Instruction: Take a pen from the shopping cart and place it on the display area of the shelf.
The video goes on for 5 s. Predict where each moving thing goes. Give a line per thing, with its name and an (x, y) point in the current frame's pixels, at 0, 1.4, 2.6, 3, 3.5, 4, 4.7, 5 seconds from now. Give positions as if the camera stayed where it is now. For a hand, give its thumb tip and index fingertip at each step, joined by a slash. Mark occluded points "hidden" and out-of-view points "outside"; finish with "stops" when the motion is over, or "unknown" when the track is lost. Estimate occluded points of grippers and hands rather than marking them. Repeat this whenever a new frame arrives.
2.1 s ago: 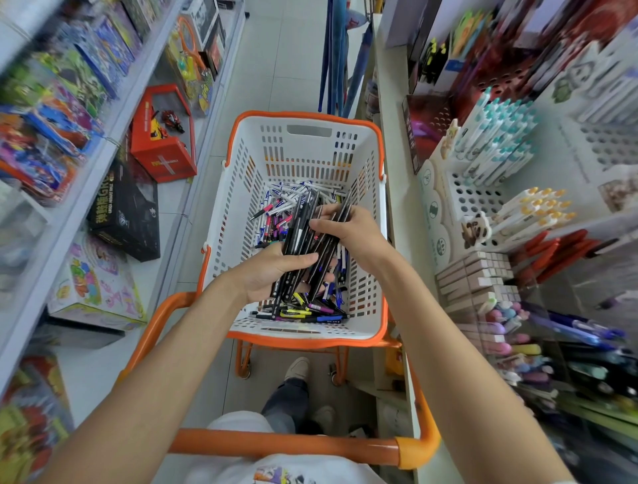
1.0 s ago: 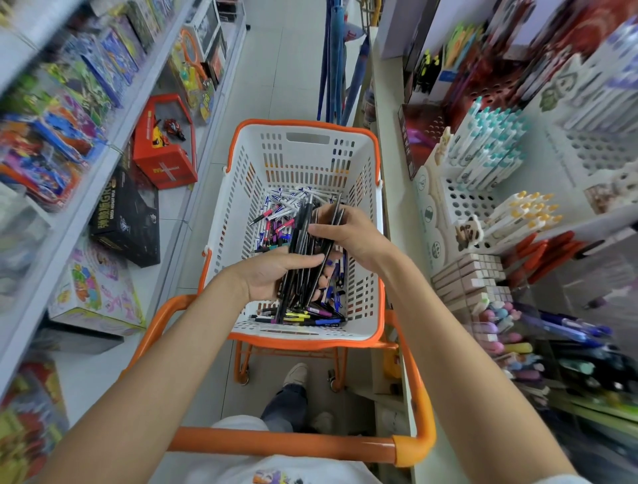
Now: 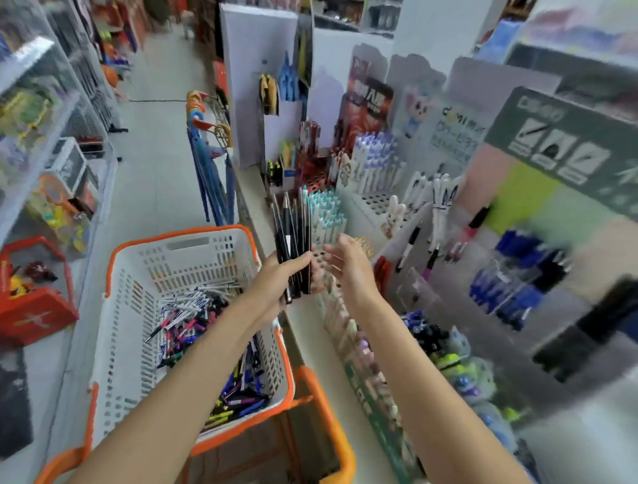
bunch of black pens: (293, 245) (541, 276) (559, 285) (551, 291) (564, 295) (541, 286) (541, 291) (560, 292)
slim black pen: hidden hidden outside (637, 346) hidden hidden hidden hidden
slim black pen: hidden hidden hidden hidden (624, 298) outside outside hidden
left hand: (312, 256)/(319, 259) (559, 299)/(555, 300) (585, 306)/(591, 314) (570, 304)/(587, 320) (598, 320)/(603, 326) (574, 301)/(591, 311) (562, 313)/(583, 315) (586, 312)/(605, 322)
right hand: (342, 240)/(328, 240) outside outside outside outside outside outside outside

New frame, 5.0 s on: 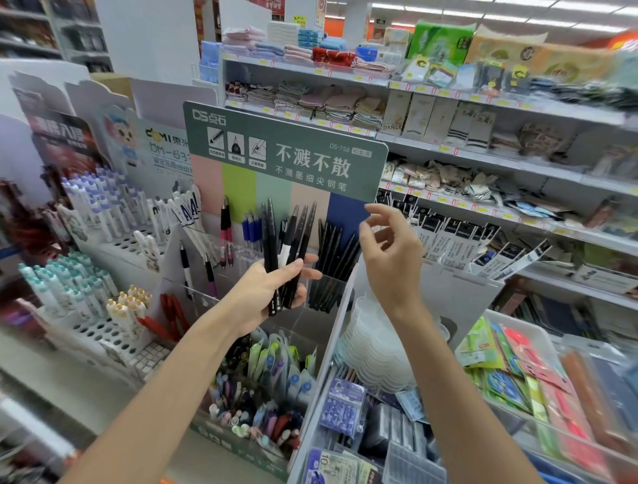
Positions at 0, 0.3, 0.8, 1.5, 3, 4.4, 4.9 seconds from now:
bunch of black pens: (283, 255) (301, 259) (275, 254) (288, 252) (252, 255) (103, 285) (130, 277)
slim black pen: hidden (328, 242) (350, 254) hidden hidden hidden hidden
black and white pen: hidden hidden (281, 249) (296, 244) hidden (162, 275) (167, 280)
left hand: (301, 261)/(315, 261) (321, 267)/(335, 264) (293, 260)/(306, 255) (307, 259)/(324, 251) (270, 251)/(288, 256) (113, 288)/(115, 290) (134, 280)/(151, 275)
right hand: (364, 225)/(364, 208) (335, 231)/(346, 203) (360, 233)/(374, 214) (357, 221)/(356, 205) (299, 220)/(298, 204) (178, 251)/(185, 253) (193, 233)/(186, 216)

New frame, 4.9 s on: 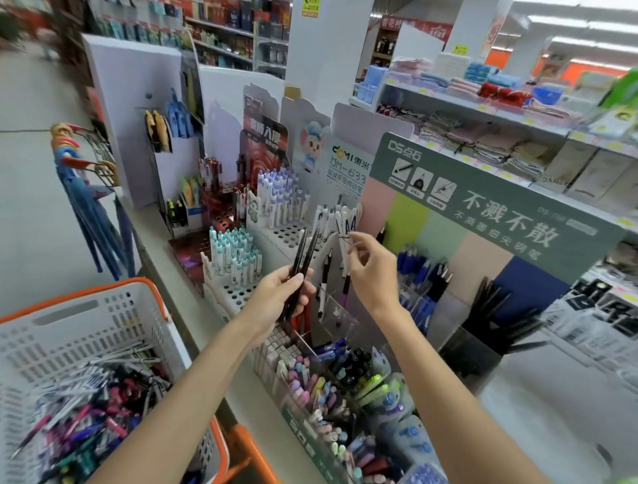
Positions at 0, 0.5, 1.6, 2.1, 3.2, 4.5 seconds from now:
bunch of black pens: (298, 271) (366, 279) hidden hidden hidden hidden
slim black pen: hidden hidden (451, 302) (520, 313) (501, 348) hidden
left hand: (301, 276)/(313, 275) (373, 282)/(386, 279) (450, 307)/(459, 301) (489, 314)/(493, 299) (431, 286)/(440, 275) (407, 281)/(418, 276)
right hand: (354, 249)/(351, 232) (389, 254)/(403, 229) (567, 309)/(566, 292) (545, 294)/(568, 269) (501, 336)/(522, 327) (520, 330)/(520, 304)

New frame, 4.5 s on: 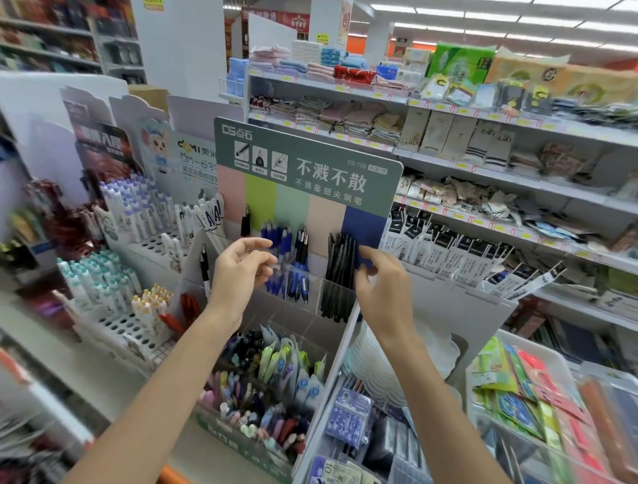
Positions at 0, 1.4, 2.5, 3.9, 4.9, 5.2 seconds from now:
left hand: (263, 254)/(270, 246) outside outside outside outside outside
right hand: (364, 267)/(361, 246) outside outside outside outside outside

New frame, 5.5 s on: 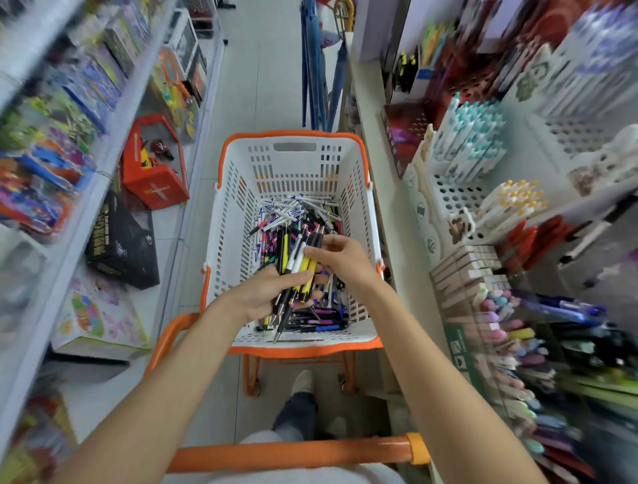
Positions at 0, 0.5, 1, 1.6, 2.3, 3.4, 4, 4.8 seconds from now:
bunch of yellow, white and purple pens: (293, 271) (294, 268) (292, 273) (289, 269) (267, 249) (249, 248) (267, 258) (295, 256)
left hand: (313, 277)/(318, 274) (311, 273)/(324, 268) (311, 284)/(326, 281) (304, 287)/(318, 275) (288, 245)/(278, 244) (266, 227)/(259, 226) (290, 251)/(288, 242) (313, 263)/(326, 259)
right hand: (304, 251)/(316, 256) (304, 241)/(309, 244) (313, 240)/(304, 232) (331, 218)/(322, 212) (301, 250)/(303, 248) (301, 261)/(296, 251) (333, 224)/(340, 213) (314, 225)/(310, 210)

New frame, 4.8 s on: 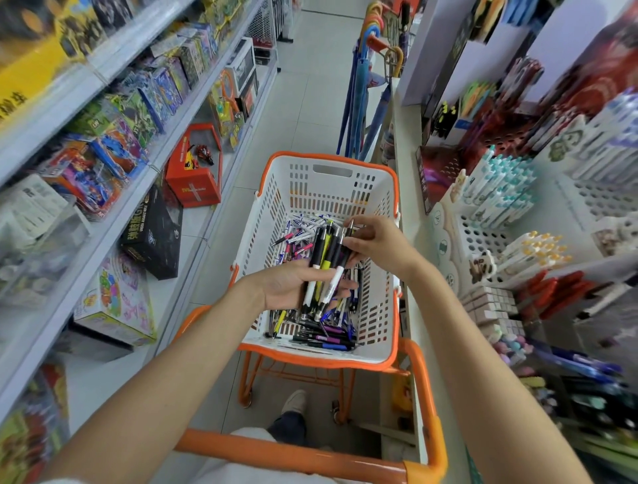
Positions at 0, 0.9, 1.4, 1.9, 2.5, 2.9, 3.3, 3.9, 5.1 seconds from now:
bunch of yellow, white and purple pens: (323, 267) (325, 281) (321, 283) (312, 277) (329, 239) (383, 232) (531, 232) outside outside
slim black pen: hidden hidden hidden hidden hidden hidden (559, 235) outside outside
left hand: (340, 276)/(351, 275) (334, 300)/(354, 300) (335, 305)/(343, 306) (331, 291)/(327, 292) (343, 232)/(350, 237) (405, 235)/(405, 236) (555, 267)/(562, 265) outside outside
right hand: (345, 242)/(343, 229) (346, 244)/(335, 242) (344, 249)/(335, 247) (358, 237)/(354, 232) (355, 248)/(354, 237) (452, 245)/(438, 244) (589, 262)/(561, 247) outside outside

